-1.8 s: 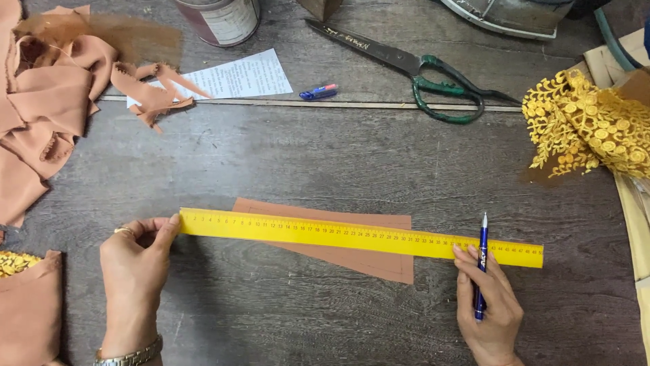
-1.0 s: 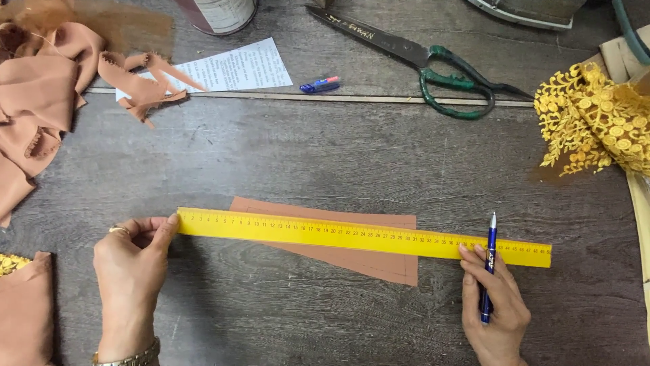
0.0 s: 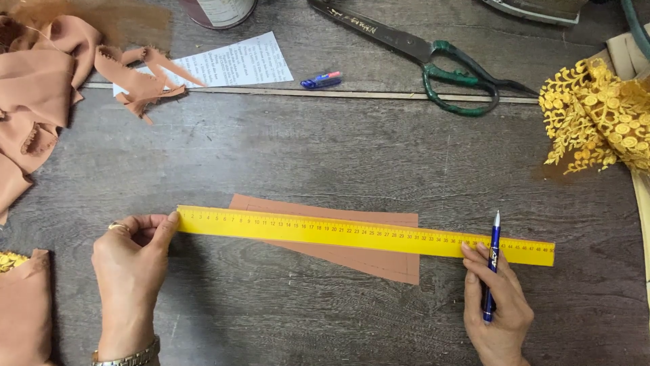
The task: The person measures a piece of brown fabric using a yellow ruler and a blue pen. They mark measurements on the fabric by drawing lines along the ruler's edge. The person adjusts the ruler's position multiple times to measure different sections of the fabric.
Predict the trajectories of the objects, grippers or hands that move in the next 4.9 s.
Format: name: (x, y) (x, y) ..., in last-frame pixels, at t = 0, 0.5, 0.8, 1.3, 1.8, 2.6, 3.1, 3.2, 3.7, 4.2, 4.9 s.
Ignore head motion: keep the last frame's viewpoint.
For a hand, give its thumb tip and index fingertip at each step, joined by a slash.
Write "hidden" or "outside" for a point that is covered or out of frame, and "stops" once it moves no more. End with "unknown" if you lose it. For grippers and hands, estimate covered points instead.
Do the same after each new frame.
blue pen: (493, 267) (492, 267) (492, 266) (509, 261) (370, 171) (334, 163) (350, 163) (347, 163) (354, 164) (427, 169) (494, 259)
left hand: (174, 216)/(170, 226) (316, 261)/(305, 240) (350, 273)/(337, 235) (354, 273)/(348, 231) (367, 280)/(356, 229) (369, 280)/(357, 229) (367, 277)/(358, 229) (366, 274)/(358, 229) (370, 278)/(359, 228) (366, 274)/(358, 229) (175, 218)/(161, 219)
right hand: (471, 272)/(467, 259) (469, 271)/(467, 258) (470, 271)/(468, 259) (484, 260)/(482, 243) (365, 158)/(359, 174) (320, 149)/(325, 169) (333, 151)/(341, 171) (331, 151)/(338, 170) (340, 153)/(347, 171) (418, 167)/(408, 168) (476, 267)/(469, 254)

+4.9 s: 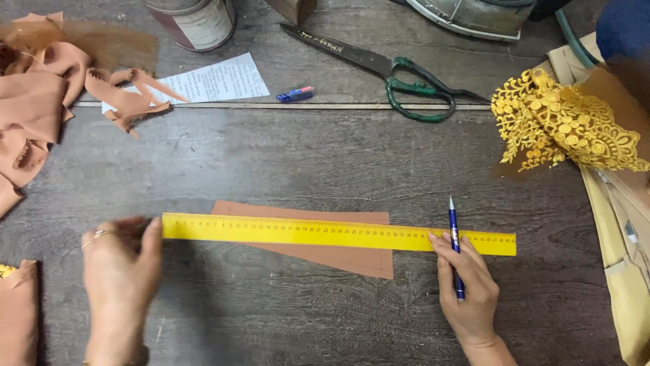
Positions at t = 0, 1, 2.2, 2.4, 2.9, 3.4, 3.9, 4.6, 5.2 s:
blue pen: (456, 249) (458, 245) (458, 244) (458, 244) (458, 243) (460, 244) (383, 178) (349, 169) (335, 169)
left hand: (162, 225)/(148, 226) (156, 232)/(153, 240) (161, 231)/(157, 241) (163, 232)/(157, 243) (249, 248)/(247, 253) (356, 273)/(358, 234) (363, 269)/(360, 234) stops
right hand: (441, 258)/(434, 246) (443, 251)/(437, 240) (445, 249)/(438, 238) (444, 249)/(438, 238) (444, 249)/(438, 237) (447, 248)/(440, 234) (381, 169)/(370, 180) (334, 160)/(342, 176) (320, 161)/(329, 177)

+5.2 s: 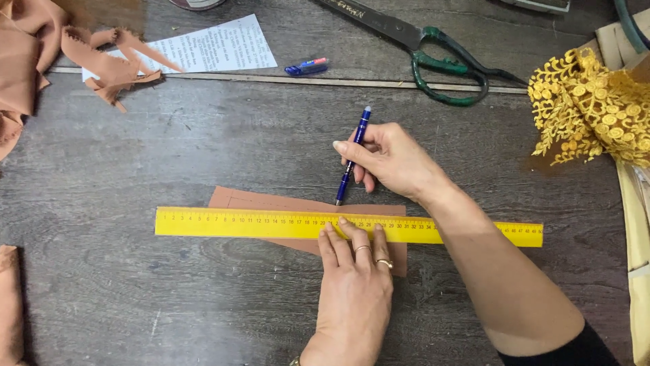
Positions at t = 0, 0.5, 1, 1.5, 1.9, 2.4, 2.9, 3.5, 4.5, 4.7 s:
blue pen: (353, 156) (366, 155) (381, 157) (371, 156) (374, 157) (498, 215) (499, 253) (499, 250) stops
left hand: (379, 264)/(377, 226) (379, 263)/(378, 226) (378, 263)/(378, 226) (380, 263)/(378, 226) (379, 261)/(378, 226) (380, 267)/(373, 229) (149, 222)/(137, 222) (141, 221)/(140, 230) (149, 223)/(143, 232) (149, 225)/(143, 232)
right hand: (337, 146)/(346, 164) (349, 146)/(358, 165) (362, 145)/(371, 165) (353, 145)/(362, 164) (357, 144)/(366, 164) (475, 219)/(466, 205) (479, 259)/(475, 245) (480, 257)/(476, 243) stops

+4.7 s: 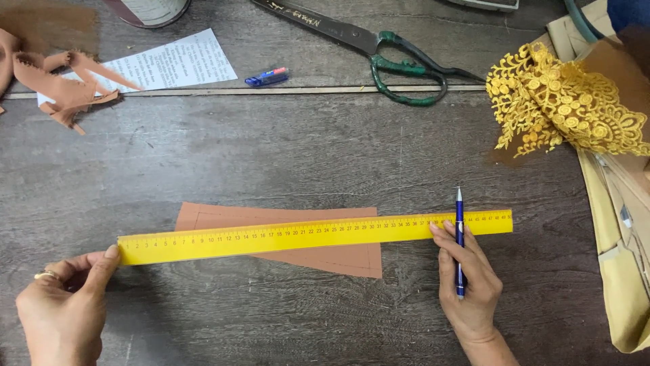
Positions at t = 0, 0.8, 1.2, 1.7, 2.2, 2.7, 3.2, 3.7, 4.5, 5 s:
blue pen: (460, 243) (460, 242) (461, 240) (429, 180) (370, 158) (343, 163) (348, 163) (361, 162) (379, 160) (378, 161)
left hand: (113, 247)/(108, 256) (206, 254)/(206, 241) (377, 280)/(377, 235) (378, 278)/(377, 235) (379, 276)/(376, 237) (380, 276)/(375, 239) (380, 277)/(376, 241) (382, 275)/(376, 244) (386, 276)/(378, 251) (385, 275)/(379, 249)
right hand: (443, 251)/(438, 236) (443, 249)/(437, 235) (445, 248)/(439, 234) (424, 173)/(405, 179) (358, 142)/(359, 161) (326, 150)/(336, 172) (331, 149)/(341, 171) (342, 149)/(352, 171) (359, 147)/(369, 169) (361, 147)/(371, 169)

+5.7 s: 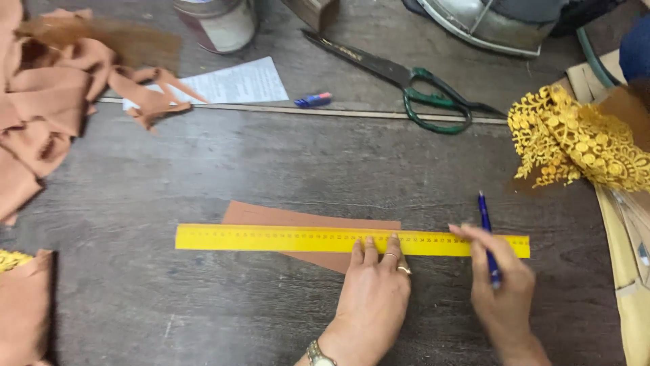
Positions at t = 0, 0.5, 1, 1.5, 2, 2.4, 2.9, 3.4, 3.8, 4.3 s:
yellow ruler: (356, 241) (358, 244) (354, 243) (349, 255) (230, 306) outside outside outside stops
blue pen: (489, 240) (479, 259) (478, 258) (488, 260) (358, 203) (192, 192) (208, 142) (212, 148) (209, 152) (183, 162)
left hand: (399, 278)/(398, 247) (180, 237)/(173, 234) (164, 235)/(164, 243) (160, 258)/(151, 257) (141, 328)/(119, 304) (229, 294)/(208, 260) (228, 291)/(212, 261) stops
right hand: (473, 241)/(459, 226) (464, 263)/(456, 249) (464, 263)/(455, 253) (459, 271)/(462, 256) (339, 224)/(339, 218) (188, 207)/(181, 206) (199, 135)/(201, 142) (199, 151)/(205, 151) (196, 153)/(203, 159) (170, 164)/(185, 174)

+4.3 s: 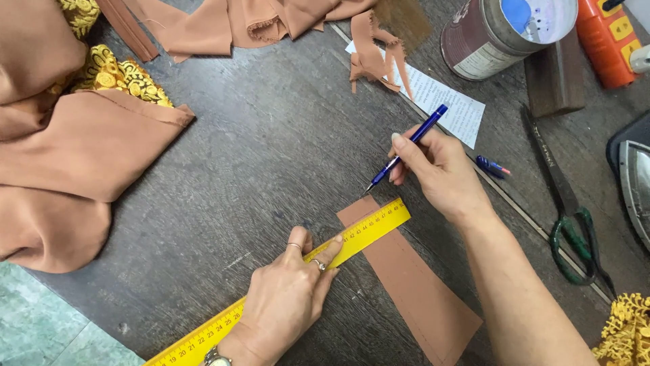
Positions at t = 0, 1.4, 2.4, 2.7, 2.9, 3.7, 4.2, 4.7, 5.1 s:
yellow ruler: (231, 325) (229, 325) (229, 324) (229, 324) (231, 322) (233, 321) (234, 321) (229, 325) (209, 361)
blue pen: (406, 148) (356, 158) (344, 168) (342, 168) (353, 162) (364, 155) (374, 151) (399, 143) (410, 263)
left hand: (335, 272)/(335, 239) (335, 272)/(336, 237) (335, 271)/(336, 237) (335, 270)/(336, 236) (336, 270)/(337, 236) (336, 270)/(337, 235) (336, 270)/(337, 236) (333, 271)/(334, 237) (341, 333)/(352, 294)
right hand: (396, 141)/(393, 157) (338, 158)/(351, 173) (325, 173)/(341, 186) (323, 174)/(337, 186) (333, 169)/(347, 181) (345, 161)/(359, 175) (355, 156)/(368, 170) (380, 142)/(386, 153) (399, 270)/(384, 269)

